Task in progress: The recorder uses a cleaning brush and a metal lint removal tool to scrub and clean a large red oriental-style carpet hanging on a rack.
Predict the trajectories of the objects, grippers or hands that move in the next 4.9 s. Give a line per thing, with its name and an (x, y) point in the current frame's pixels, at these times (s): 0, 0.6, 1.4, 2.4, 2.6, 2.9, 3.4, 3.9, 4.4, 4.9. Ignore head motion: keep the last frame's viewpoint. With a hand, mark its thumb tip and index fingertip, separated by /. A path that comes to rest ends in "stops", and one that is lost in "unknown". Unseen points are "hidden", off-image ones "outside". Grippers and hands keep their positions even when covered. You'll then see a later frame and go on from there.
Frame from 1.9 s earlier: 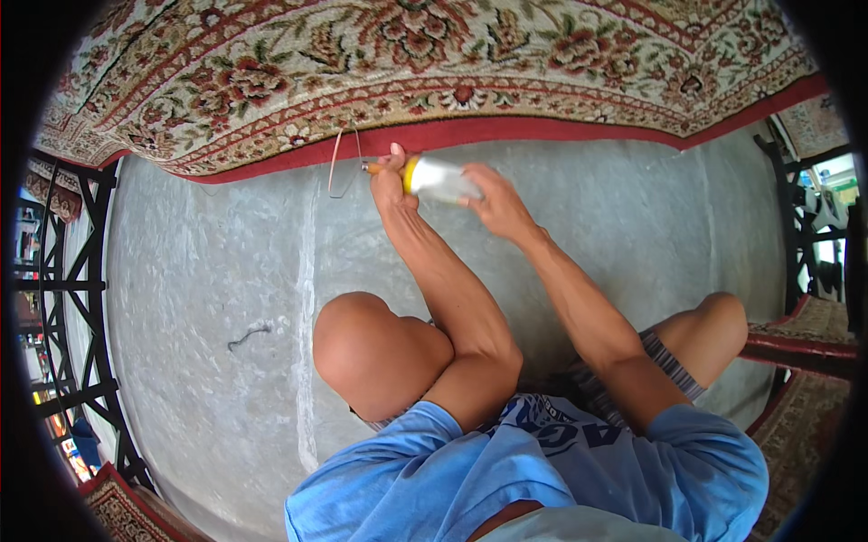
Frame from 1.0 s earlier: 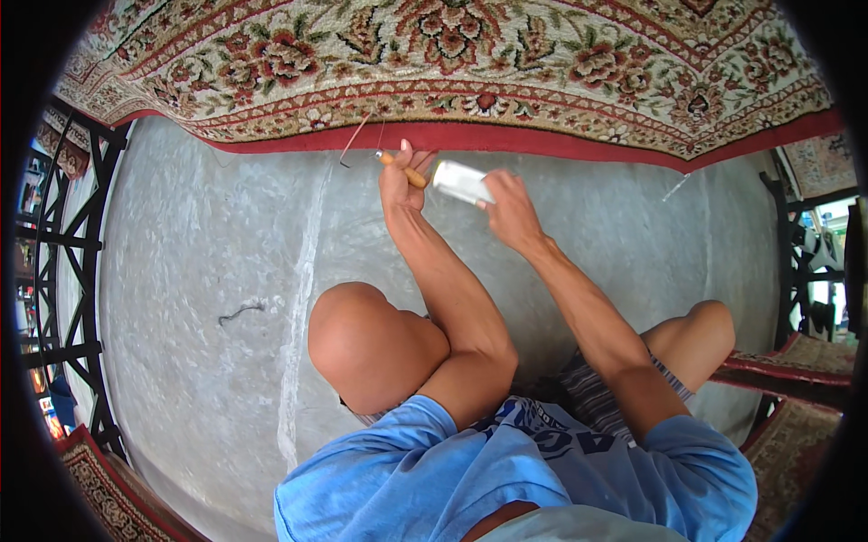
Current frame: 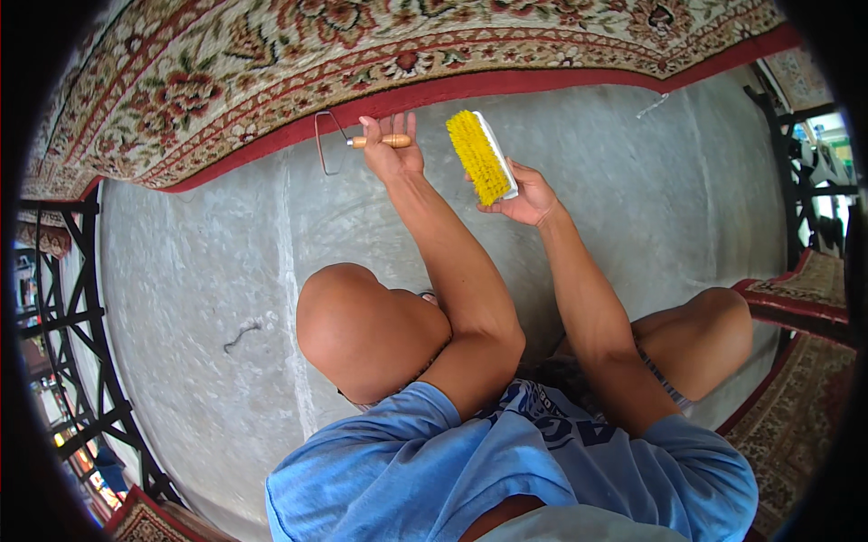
white scrub brush with yellow bristles: (481, 159) (469, 159) (400, 193) (449, 167) (457, 180) (425, 196) (302, 201) (275, 229) (251, 190) (251, 219)
metal lint scraper with wooden handle: (354, 141) (377, 144) (303, 228) (265, 201) (261, 219) (247, 221) (224, 217) (225, 229) (187, 221) (196, 190)
left hand: (362, 116)/(368, 118) (399, 129)/(407, 127) (334, 200)/(333, 204) (289, 195)/(272, 197) (268, 197)/(276, 198) (249, 200)/(263, 200) (223, 203)/(235, 195) (246, 223)/(258, 222) (184, 212)/(212, 193) (201, 211)/(224, 202)
right hand: (508, 156)/(477, 156) (494, 154)/(472, 153) (417, 182)/(403, 187) (461, 160)/(456, 160) (463, 171)/(469, 172) (420, 181)/(439, 188) (298, 186)/(308, 191) (263, 226)/(267, 207) (211, 219)/(206, 198) (223, 188)/(223, 178)

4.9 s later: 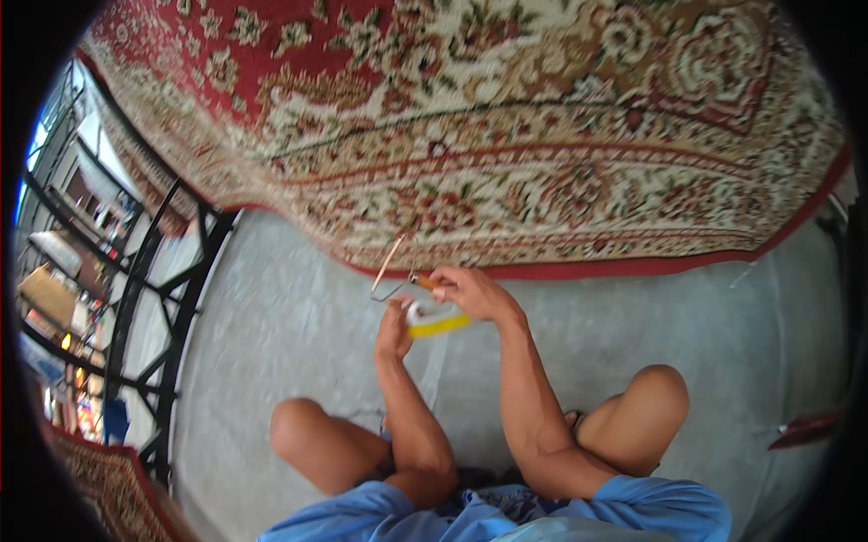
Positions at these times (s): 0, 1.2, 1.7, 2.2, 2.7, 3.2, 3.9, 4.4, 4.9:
white scrub brush with yellow bristles: (434, 320) (457, 298) (477, 306) (484, 304) (476, 300) (466, 293) (465, 291) (460, 292) (458, 287)
metal lint scraper with wooden handle: (414, 278) outside outside outside (511, 128) hidden hidden (454, 99) (468, 252)
left hand: (392, 293)/(412, 295) (431, 264)/(427, 281) (455, 265)/(454, 273) (462, 261)/(460, 270) (448, 258)/(449, 275) (437, 257)/(438, 270) (434, 251)/(436, 266) stops
right hand: (441, 288)/(441, 279) outside unknown

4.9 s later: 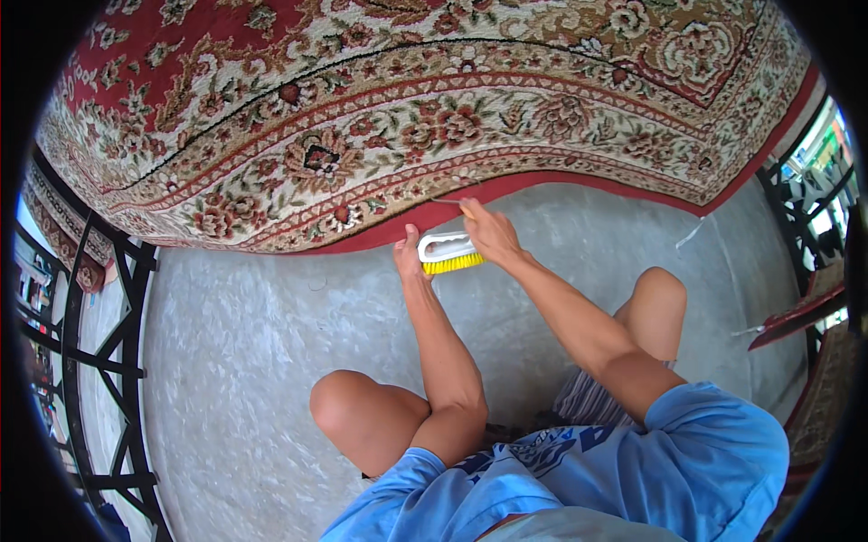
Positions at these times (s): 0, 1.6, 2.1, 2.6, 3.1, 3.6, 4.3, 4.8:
white scrub brush with yellow bristles: (450, 252) (454, 265) (445, 267) (452, 271) stops
metal lint scraper with wooden handle: (464, 207) (506, 170) (462, 223) (488, 224) (474, 230) (475, 225) (506, 238) (498, 226)
right hand: (469, 214)/(471, 202) (485, 194)/(493, 182) (468, 236)/(471, 225) (507, 238)/(487, 223) (501, 246)/(480, 230) (504, 244)/(485, 227) (522, 254)/(509, 236) (502, 247)/(500, 226)

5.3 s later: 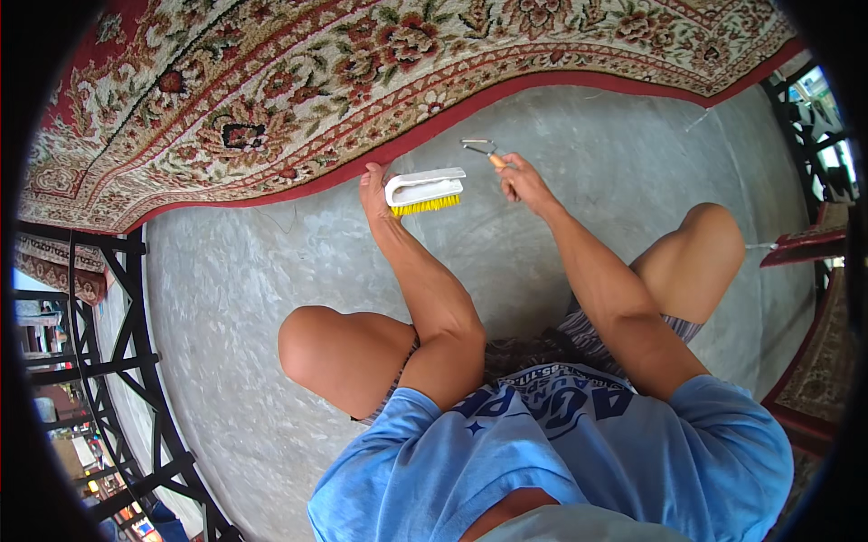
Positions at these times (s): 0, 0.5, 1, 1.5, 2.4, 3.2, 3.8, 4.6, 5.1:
white scrub brush with yellow bristles: (425, 191) (419, 196) (439, 199) (468, 197) (429, 238) (394, 217) hidden hidden hidden
metal lint scraper with wooden handle: (492, 157) (505, 142) (484, 107) (489, 95) (422, 100) (340, 209) (345, 199) (352, 187) (349, 189)
left hand: (364, 162)/(379, 167) (363, 162)/(386, 161) (408, 146)/(414, 161) (447, 155)/(450, 161) (385, 191)/(397, 159) (315, 210)/(345, 189) (328, 191)/(334, 176) (334, 175)/(339, 170) (331, 170)/(335, 164)
right hand: (494, 173)/(493, 163) (516, 149)/(501, 151) (492, 118)/(479, 115) (497, 106)/(485, 102) (440, 113)/(433, 98) (412, 233)/(400, 192) unknown

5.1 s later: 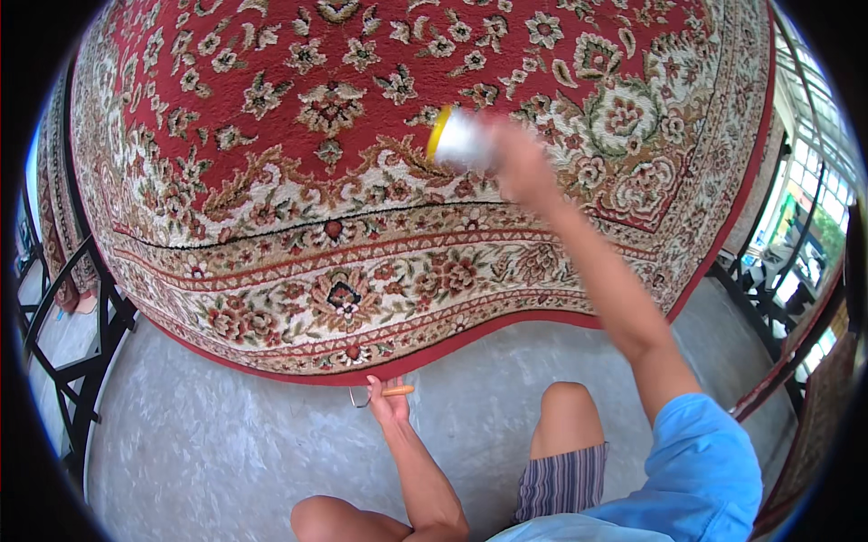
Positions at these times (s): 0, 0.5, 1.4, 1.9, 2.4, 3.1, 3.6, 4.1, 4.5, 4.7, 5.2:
white scrub brush with yellow bristles: (461, 138) (407, 270) (398, 163) (381, 344) (378, 354) (373, 369) (388, 347) (421, 317) (446, 294) (446, 308) (448, 338)
metal lint scraper with wooden handle: (380, 394) (378, 388) (377, 394) (376, 388) (372, 407) (367, 400) (363, 409) (367, 408) (368, 403) (392, 394) (389, 389)
left hand: (372, 374)/(372, 371) (373, 372)/(371, 373) (369, 376)/(368, 371) (367, 366)/(366, 368) (361, 387)/(358, 387) (358, 381)/(358, 374) (360, 386)/(360, 382) (370, 388)/(363, 379) (366, 382)/(364, 383) (384, 377)/(383, 379) (382, 373)/(383, 375)
right hand: (502, 152)/(494, 131) (430, 266)/(418, 244) (431, 173)/(414, 153) (398, 345)/(387, 326) (425, 160)/(424, 130) (391, 372)/(379, 348) (410, 360)/(404, 327) (536, 137)/(544, 115) (482, 294)/(477, 269) (604, 110)/(611, 92) (460, 341)/(455, 316)

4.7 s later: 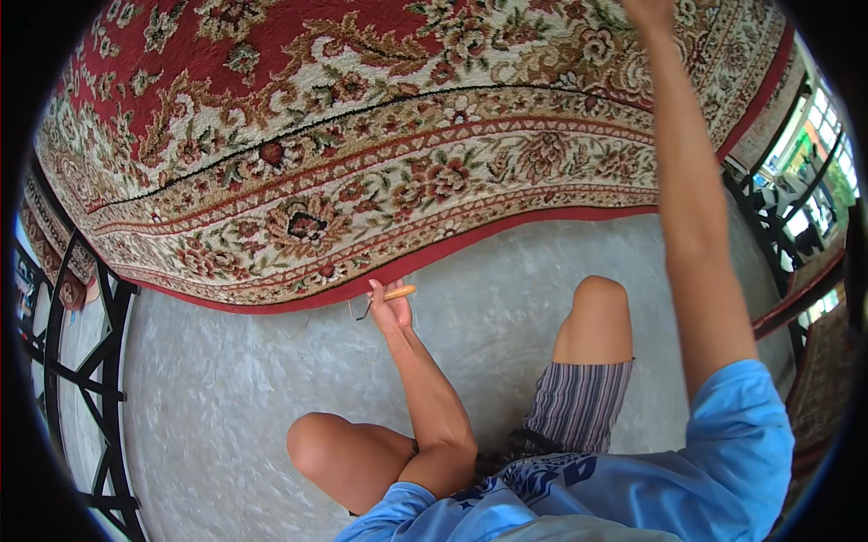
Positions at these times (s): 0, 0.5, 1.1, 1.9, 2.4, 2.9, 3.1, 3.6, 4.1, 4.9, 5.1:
white scrub brush with yellow bristles: (423, 199) (430, 232) (424, 263) (423, 239) (440, 243) (454, 239) (388, 275) (410, 259) (452, 317) (515, 255) (497, 248)
metal lint scraper with wooden handle: (378, 298) (377, 292) (370, 295) (362, 303) (365, 308) (347, 315) (351, 309) (325, 321) (331, 318) (379, 338) (388, 337)
left hand: (368, 280)/(368, 281) (367, 276)/(369, 276) (362, 278)/(361, 278) (354, 287)/(352, 286) (358, 285)/(363, 285) (341, 292)/(346, 294) (346, 287)/(350, 290) (328, 296)/(328, 305) (338, 301)/(336, 302) (381, 315)/(382, 317) (389, 319)/(380, 320)
right hand: outside (444, 235)/(436, 207) (436, 260)/(434, 234) (435, 248)/(438, 222) (441, 264)/(452, 239) (439, 258)/(458, 235) (398, 288)/(410, 256) (397, 287)/(408, 258) (454, 319)/(453, 296) (531, 239)/(490, 248) (511, 231)/(472, 245)

